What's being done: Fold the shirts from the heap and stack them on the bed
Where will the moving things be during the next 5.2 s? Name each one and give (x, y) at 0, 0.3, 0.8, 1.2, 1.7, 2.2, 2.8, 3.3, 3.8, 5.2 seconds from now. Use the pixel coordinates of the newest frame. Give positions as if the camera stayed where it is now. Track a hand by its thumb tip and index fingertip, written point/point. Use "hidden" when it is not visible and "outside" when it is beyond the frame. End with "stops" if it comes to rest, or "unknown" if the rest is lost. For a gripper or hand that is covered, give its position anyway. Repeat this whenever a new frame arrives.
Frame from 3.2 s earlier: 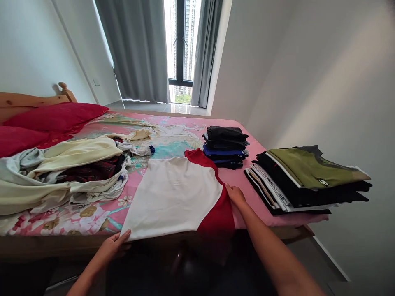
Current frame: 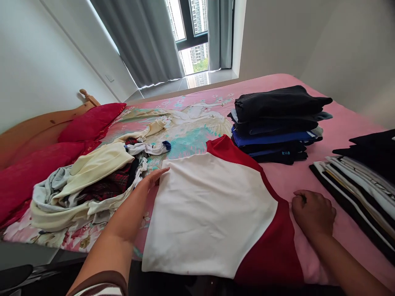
white shirt with red sleeves: (216, 212) (216, 211) (215, 212) (222, 203) (221, 204) (218, 202) (209, 198) stops
left hand: (170, 169)/(168, 173) (168, 186)/(165, 188) (194, 159)/(193, 161) (214, 142)/(209, 140) (216, 139)/(218, 137) (220, 136)/(219, 131) (274, 181)/(266, 165) (200, 227)/(198, 211) (142, 268)/(143, 248) (162, 226)/(161, 212)
right hand: (298, 198)/(295, 195) (298, 198)/(294, 195) (298, 196)/(294, 193) (298, 194)/(294, 191) (298, 193)/(294, 190) (298, 193)/(294, 190) (301, 194)/(297, 191) (308, 197)/(299, 189) (309, 260)/(305, 236) (219, 191)/(218, 187)

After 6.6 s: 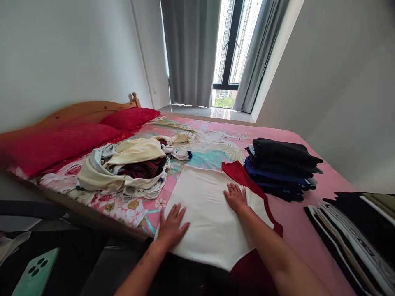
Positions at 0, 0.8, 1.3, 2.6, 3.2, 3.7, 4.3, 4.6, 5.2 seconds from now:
white shirt with red sleeves: (213, 212) (213, 212) (216, 209) (216, 193) (216, 195) (219, 209) (220, 209) (219, 209) (216, 208)
left hand: (186, 222)/(186, 208) (159, 240)/(169, 227) (157, 241)/(166, 232) (178, 203)/(173, 206) (177, 207)/(170, 210) unknown
right hand: (226, 192)/(228, 185) outside/(271, 268) (281, 287)/(269, 266) (274, 223)/(275, 229) (271, 227)/(275, 233) (284, 255)/(290, 265) (283, 255)/(284, 260) (283, 253)/(285, 259) (286, 249)/(287, 257)

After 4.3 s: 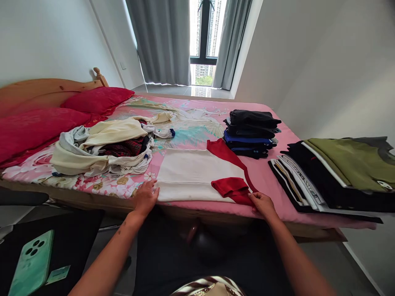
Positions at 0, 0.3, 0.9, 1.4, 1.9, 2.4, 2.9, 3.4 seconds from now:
left hand: (159, 187)/(158, 181) (172, 193)/(173, 183) (222, 182)/(227, 177) (214, 170)/(213, 164) (224, 191)/(222, 176) (222, 179)/(221, 170) (216, 177)/(218, 170) (217, 144)/(215, 138)
right hand: (248, 194)/(249, 198) (248, 193)/(250, 197) (250, 190)/(251, 195) (257, 193)/(256, 193) (230, 187)/(232, 177) (224, 172)/(226, 165) (219, 169)/(226, 164) (218, 169)/(226, 162)

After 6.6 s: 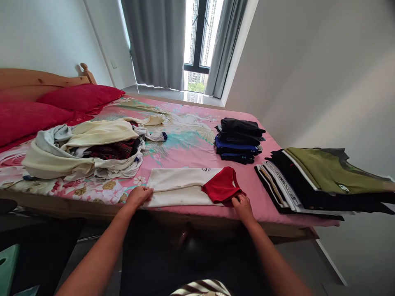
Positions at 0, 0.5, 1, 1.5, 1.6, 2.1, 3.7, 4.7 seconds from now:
white shirt with red sleeves: (193, 187) (195, 187) (194, 176) (192, 185) (192, 184) (192, 185) (192, 186) (195, 182)
left hand: (155, 189)/(150, 196) (154, 185)/(151, 183) (151, 151)/(152, 148) (153, 175)/(155, 174) (154, 176)/(156, 176) (164, 184)/(164, 175) (154, 181)/(160, 180) (211, 178)/(214, 175)
right hand: (232, 196)/(232, 199) (234, 191)/(235, 193) (239, 154)/(236, 154) (229, 179)/(230, 179) (231, 179)/(231, 179) (229, 181)/(230, 183) (226, 188)/(228, 188) (229, 170)/(227, 173)

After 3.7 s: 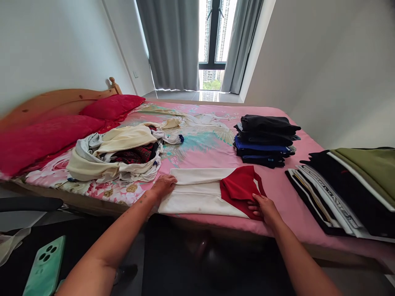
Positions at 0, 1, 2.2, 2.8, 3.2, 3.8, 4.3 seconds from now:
white shirt with red sleeves: (211, 192) (216, 190) (218, 185) (222, 185) (216, 191) stops
left hand: (171, 185)/(178, 183) (232, 184)/(236, 180) (236, 171)/(237, 173) (240, 186)/(244, 183) (234, 190)/(231, 177) (177, 188)/(175, 180) (204, 187)/(202, 177)
right hand: (251, 195)/(253, 195) (254, 175)/(251, 178) (241, 177)/(239, 171) (265, 170)/(260, 165) (232, 179)/(236, 170) (274, 188)/(272, 185) (288, 200)/(287, 195)

